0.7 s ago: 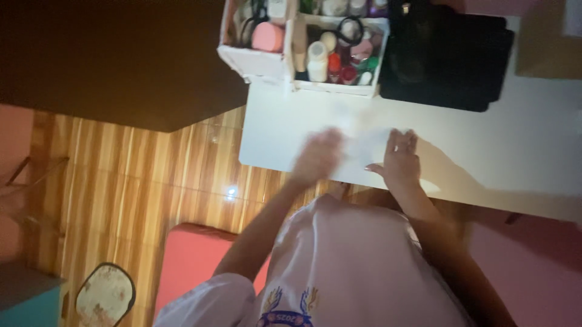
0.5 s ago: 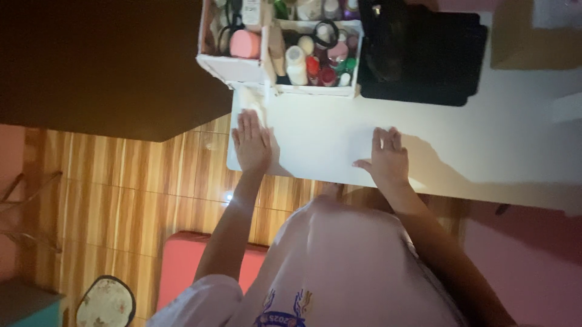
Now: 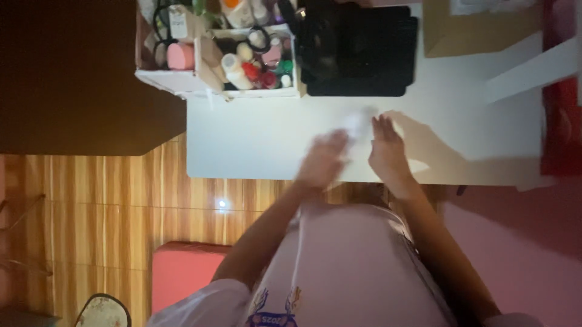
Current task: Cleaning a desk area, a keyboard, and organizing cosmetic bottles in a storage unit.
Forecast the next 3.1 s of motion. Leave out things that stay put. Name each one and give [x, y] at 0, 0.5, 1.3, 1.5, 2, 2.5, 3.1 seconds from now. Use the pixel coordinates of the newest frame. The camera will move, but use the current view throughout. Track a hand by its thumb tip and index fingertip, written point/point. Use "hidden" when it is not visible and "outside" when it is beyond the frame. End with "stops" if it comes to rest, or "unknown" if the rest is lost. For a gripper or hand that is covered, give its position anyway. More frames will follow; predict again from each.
white cleaning wipe: [356, 125] [378, 136] outside outside outside stops
left hand: [348, 161]/[348, 138] [369, 142]/[373, 144] outside outside [371, 125]/[365, 94] [319, 145]/[312, 120] [317, 144]/[310, 121]
right hand: [380, 139]/[374, 114] [395, 148]/[395, 131] outside outside [393, 122]/[415, 80] [361, 142]/[370, 115] [361, 142]/[367, 115]

